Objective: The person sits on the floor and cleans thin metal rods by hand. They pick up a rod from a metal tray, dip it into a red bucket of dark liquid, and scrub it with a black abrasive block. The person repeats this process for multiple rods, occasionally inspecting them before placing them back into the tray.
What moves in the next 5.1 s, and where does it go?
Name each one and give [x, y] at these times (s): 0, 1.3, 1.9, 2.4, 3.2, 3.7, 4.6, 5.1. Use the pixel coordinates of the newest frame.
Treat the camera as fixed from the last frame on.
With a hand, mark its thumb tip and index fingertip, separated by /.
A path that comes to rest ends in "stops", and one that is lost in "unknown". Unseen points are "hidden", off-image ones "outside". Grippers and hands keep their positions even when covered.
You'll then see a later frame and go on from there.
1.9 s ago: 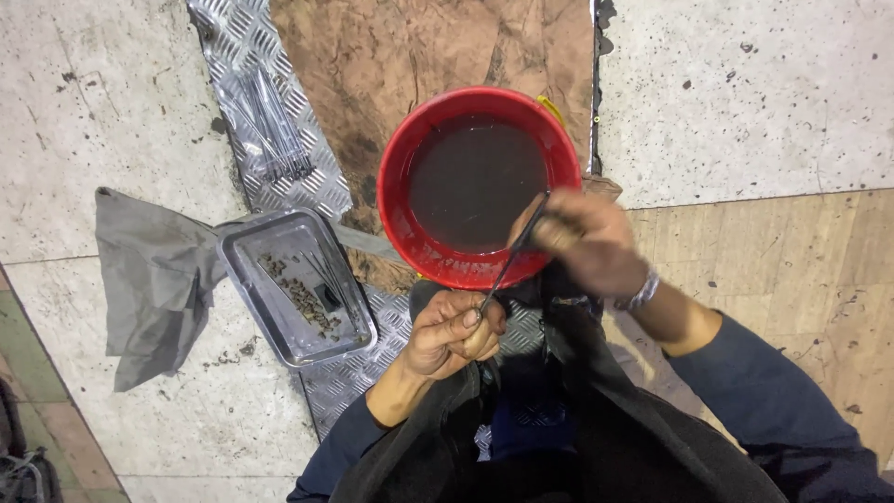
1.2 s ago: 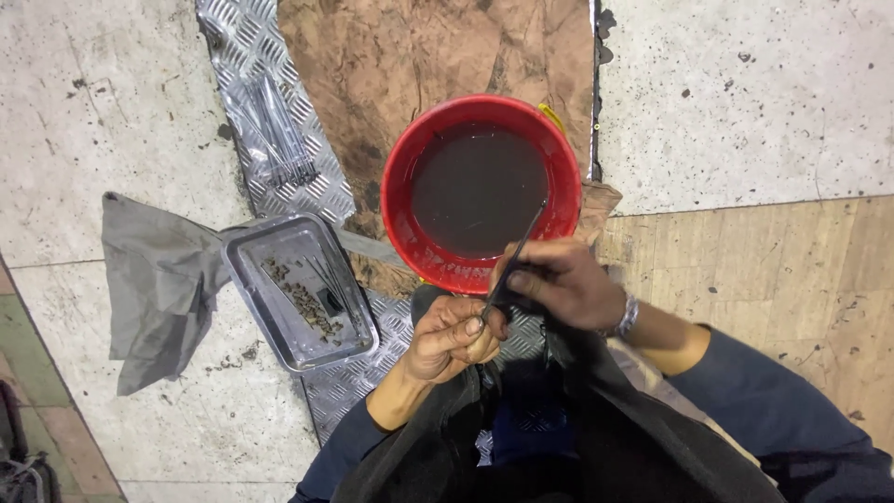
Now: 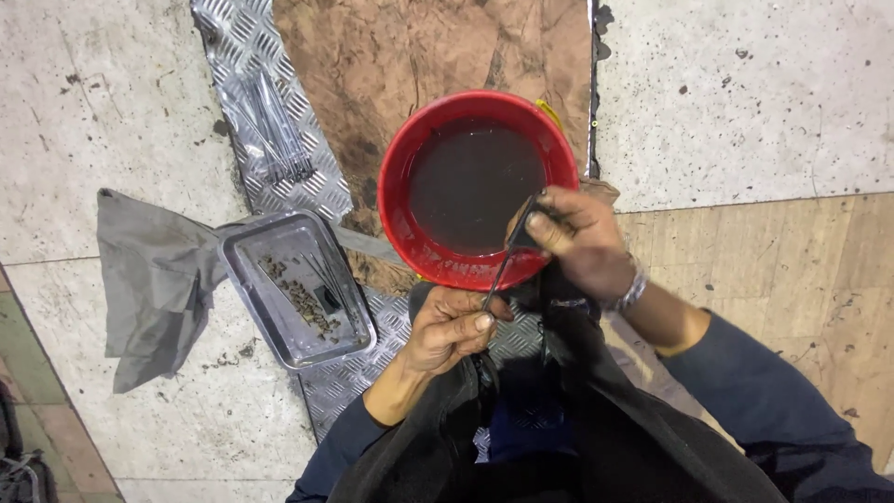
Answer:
thin metal rod: [508, 256] [510, 254] [508, 249] [502, 251] [490, 257] [486, 251] [491, 260] [493, 255]
black abrasive block: [528, 229] [532, 221] [513, 261] [506, 258] [501, 249] [503, 234] [510, 243] [497, 265]
left hand: [489, 318]/[503, 312] [501, 319]/[507, 297] [490, 310]/[506, 300] [475, 310]/[499, 318] [464, 278]/[482, 290] [461, 283]/[475, 300] stops
right hand: [528, 213]/[532, 219] [531, 205]/[529, 225] [505, 253]/[508, 264] [500, 251]/[500, 262] [502, 246]/[504, 254] [514, 229]/[515, 232] [514, 229]/[514, 241] [498, 265]/[507, 284]

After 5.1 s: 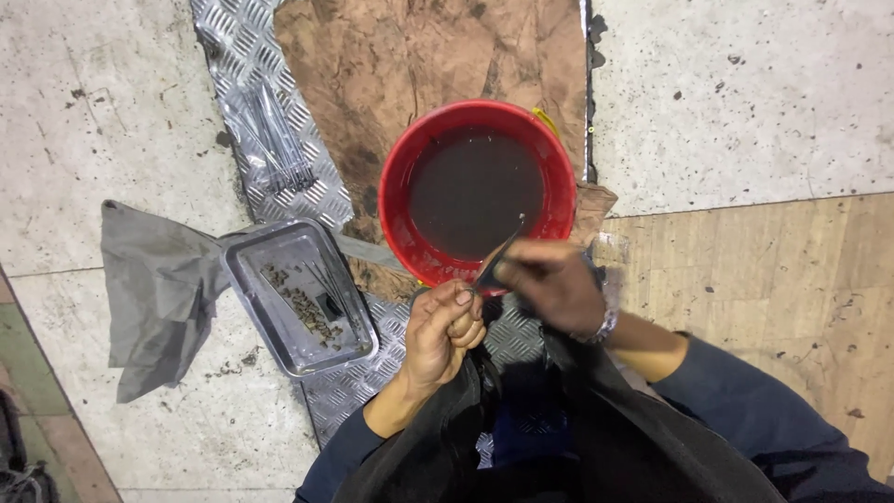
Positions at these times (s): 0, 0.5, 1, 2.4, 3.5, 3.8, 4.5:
thin metal rod: [492, 261] [489, 263] [496, 260] [486, 343] [464, 292] [480, 232] [461, 245]
black abrasive block: [496, 271] [503, 259] [532, 239] [488, 302] [462, 268] [456, 276] [447, 286]
left hand: [467, 293]/[474, 311] [459, 294]/[473, 307] [465, 286]/[475, 287] [470, 334]/[471, 325] [460, 292]/[457, 273] [455, 298]/[450, 287] [429, 302]/[424, 302]
right hand: [497, 271]/[506, 289] [504, 257]/[507, 268] [532, 228]/[530, 234] [496, 305]/[454, 274] [462, 262]/[470, 245] [454, 270]/[465, 256] [440, 277]/[441, 263]

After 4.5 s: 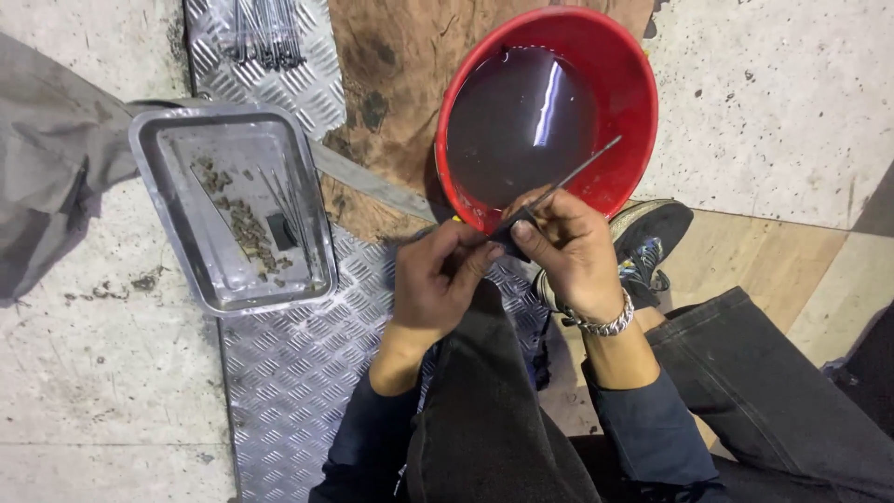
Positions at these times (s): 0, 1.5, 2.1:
thin metal rod: [550, 191] [557, 238] [543, 220]
black abrasive block: [515, 235] [557, 249] [579, 211]
left hand: [499, 249]/[489, 249] [486, 265]/[501, 279] [480, 260]/[486, 263]
right hand: [512, 223]/[512, 209] [545, 247]/[555, 246] [567, 209]/[571, 215]

